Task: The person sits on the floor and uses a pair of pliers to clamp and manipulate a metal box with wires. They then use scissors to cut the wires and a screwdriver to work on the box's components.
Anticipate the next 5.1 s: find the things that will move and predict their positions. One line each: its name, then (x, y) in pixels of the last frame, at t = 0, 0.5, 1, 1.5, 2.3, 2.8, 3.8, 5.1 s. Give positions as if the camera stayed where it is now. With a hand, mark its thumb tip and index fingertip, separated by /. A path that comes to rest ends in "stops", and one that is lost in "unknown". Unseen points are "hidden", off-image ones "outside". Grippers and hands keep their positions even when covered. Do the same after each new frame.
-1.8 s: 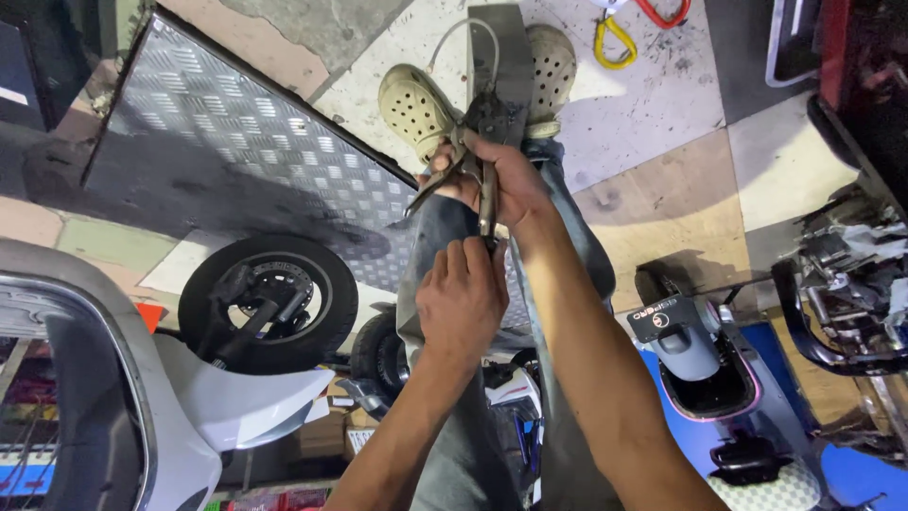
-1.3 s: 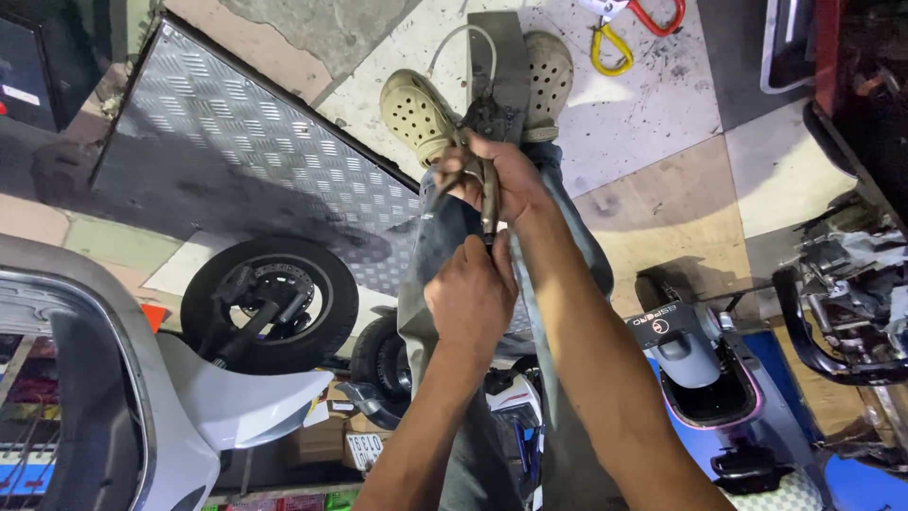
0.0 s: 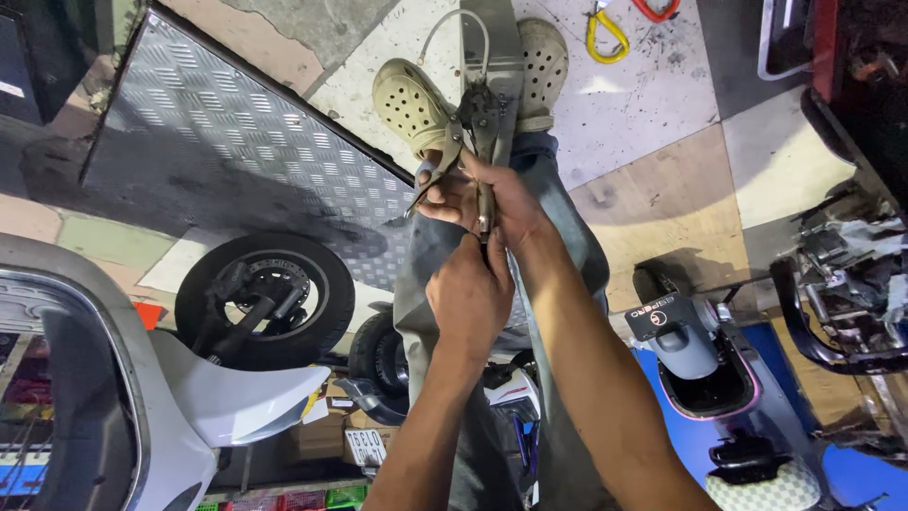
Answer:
metal locking pliers: (470, 152) (466, 149) (461, 150) (469, 147) (470, 152) (477, 157) (475, 126) (488, 159)
left hand: (498, 234)/(484, 262) (488, 231)/(473, 240) (492, 231)/(471, 263) (504, 220)/(499, 257) (503, 223)/(411, 156) (495, 232)/(436, 157) (490, 157)/(448, 178) (529, 188)/(501, 191)
right hand: (460, 147)/(422, 156) (462, 134)/(426, 154) (454, 135)/(420, 156) (464, 123)/(427, 147) (461, 125)/(439, 143) (447, 121)/(439, 132) (437, 110)/(430, 126) (452, 145)/(456, 168)

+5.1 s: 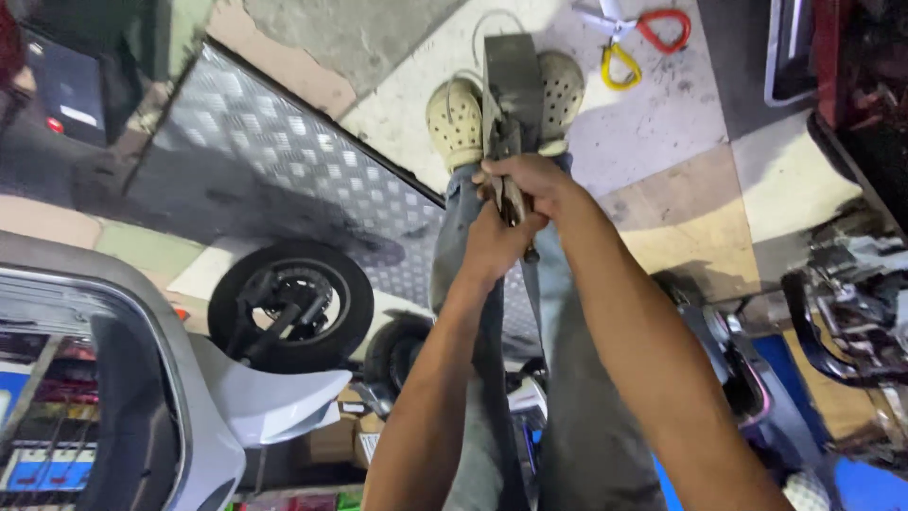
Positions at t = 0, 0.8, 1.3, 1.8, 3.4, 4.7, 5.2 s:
metal locking pliers: (508, 182) (515, 177) (628, 190) (625, 159) hidden outside outside
blue-handled screwdriver: hidden hidden hidden hidden (539, 243) (495, 260) (516, 199)
left hand: (546, 210)/(519, 210) (475, 277)/(470, 267) (467, 121)/(483, 102) (487, 139)/(491, 122) (528, 191)/(526, 177) (530, 324)/(553, 301) (538, 256)/(570, 249)
right hand: (475, 168)/(478, 188) (536, 211)/(561, 234) (620, 230)/(642, 246) (621, 185)/(632, 209) (560, 256)/(549, 211) unknown

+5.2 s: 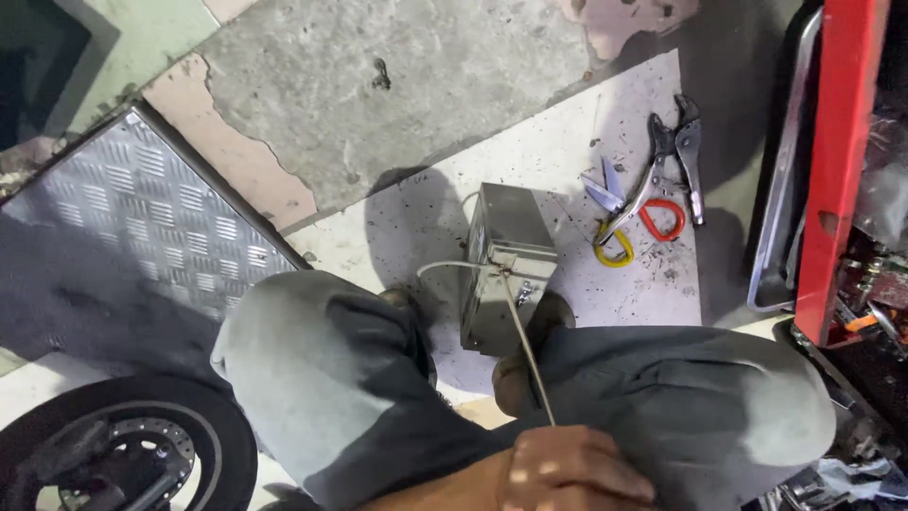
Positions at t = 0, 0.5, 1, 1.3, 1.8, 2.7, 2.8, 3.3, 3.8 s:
blue-handled screwdriver: (542, 397) (540, 430) (538, 463) (524, 447) (529, 413) (506, 414) (513, 415) stops
left hand: outside outside/(446, 489) (484, 274)/(471, 249) (483, 256)/(468, 250) (478, 265)/(465, 264) (514, 355)/(471, 352) (519, 359)/(478, 374) (497, 335)/(490, 363) (503, 325)/(488, 364)

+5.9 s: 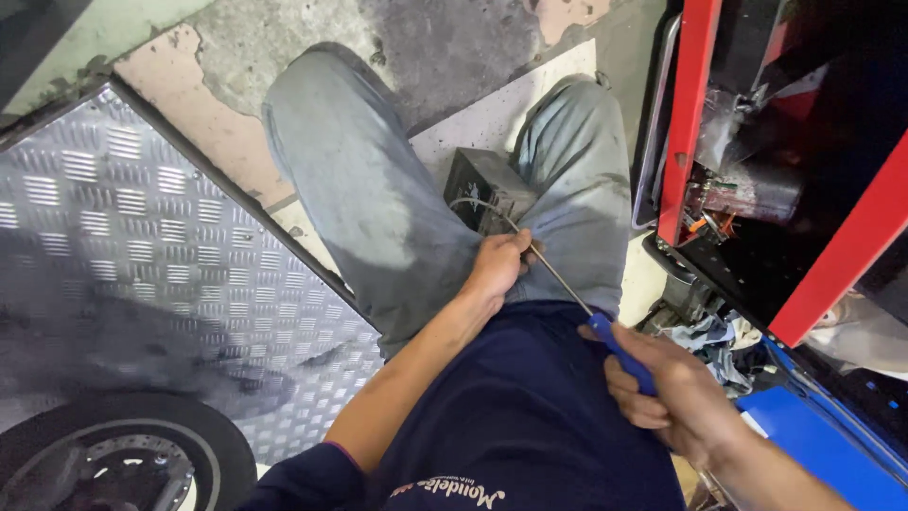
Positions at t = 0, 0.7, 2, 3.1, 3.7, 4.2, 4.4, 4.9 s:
blue-handled screwdriver: (585, 308) hidden (597, 345) (683, 312) (546, 156) (547, 196) (551, 180) outside
short grey wire: (471, 200) hidden hidden (451, 223) (413, 146) (332, 101) outside outside
left hand: (528, 232)/(540, 249) (532, 300)/(529, 280) (529, 282)/(525, 278) (442, 201)/(440, 189) (384, 167)/(384, 154) (348, 107)/(338, 95) outside outside
right hand: (599, 343)/(612, 362) (597, 333)/(600, 324) (602, 362)/(591, 349) (654, 312)/(661, 305) (534, 135)/(540, 126) (535, 178)/(532, 182) (538, 158)/(536, 167) outside

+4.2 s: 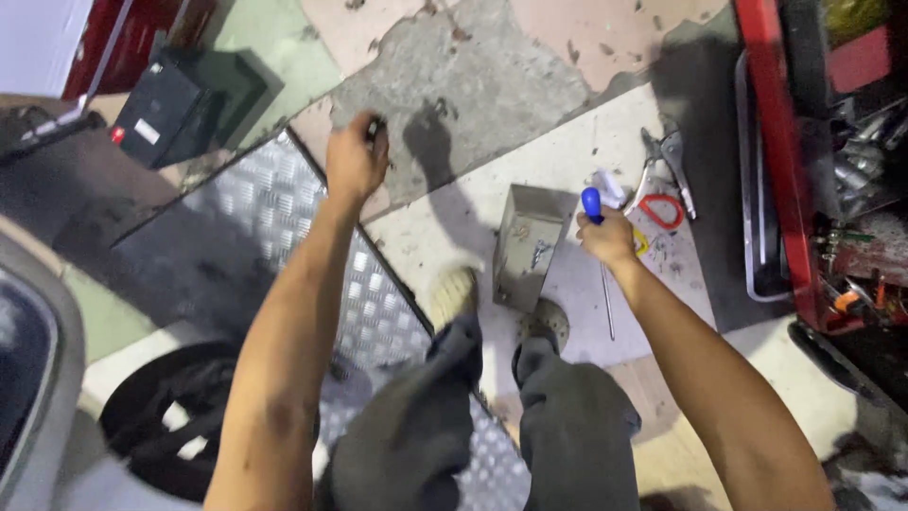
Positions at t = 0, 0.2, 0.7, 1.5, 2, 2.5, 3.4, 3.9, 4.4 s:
blue-handled screwdriver: (597, 234) (575, 183) outside outside outside outside outside outside outside
short grey wire: (377, 131) (375, 58) (402, 2) (284, 99) (327, 27) (376, 7) outside outside outside
left hand: (384, 133)/(380, 125) (359, 60)/(364, 61) (354, 24)/(348, 11) (288, 75)/(292, 95) outside/(333, 4) (395, 20)/(374, 25) outside (194, 193)/(216, 204) outside
right hand: (581, 214)/(583, 220) (578, 192)/(580, 202) (449, 15)/outside (399, 70)/(384, 54) (380, 33)/(394, 33) outside (248, 144)/(271, 157) (177, 169)/(207, 177) outside

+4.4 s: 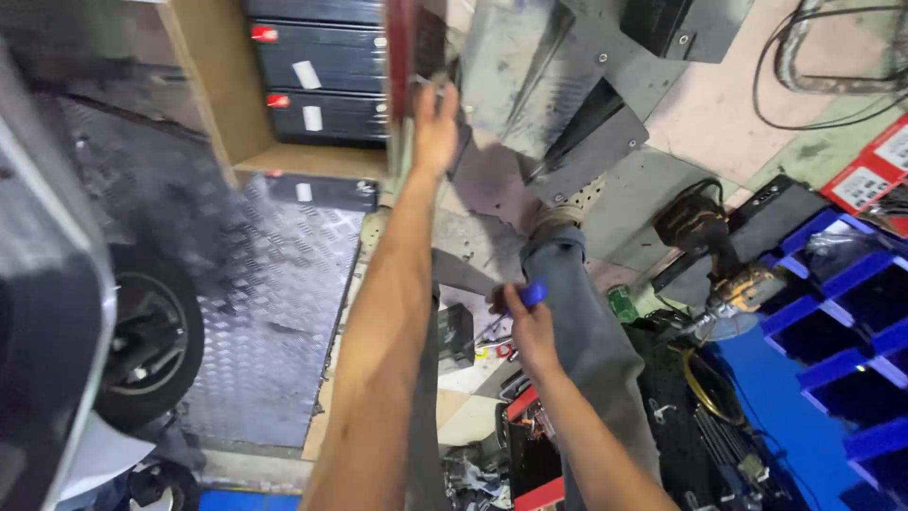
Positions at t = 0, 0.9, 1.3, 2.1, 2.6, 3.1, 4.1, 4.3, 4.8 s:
blue-handled screwdriver: (525, 301) (533, 358) (467, 490) outside outside hidden hidden hidden hidden
left hand: (450, 85)/(444, 77) (453, 292)/(446, 290) (470, 433)/(485, 417) (25, 283)/(34, 285) (437, 398)/(434, 391) outside/(382, 503) (566, 361)/(560, 362) (578, 358)/(571, 359) (593, 364)/(586, 366)
right hand: (507, 285)/(494, 293) (501, 305)/(494, 309) (469, 377)/(467, 367) (425, 413)/(429, 393) (432, 449)/(438, 425) outside (732, 278)/(728, 276) (732, 284)/(730, 281) (752, 295)/(757, 301)

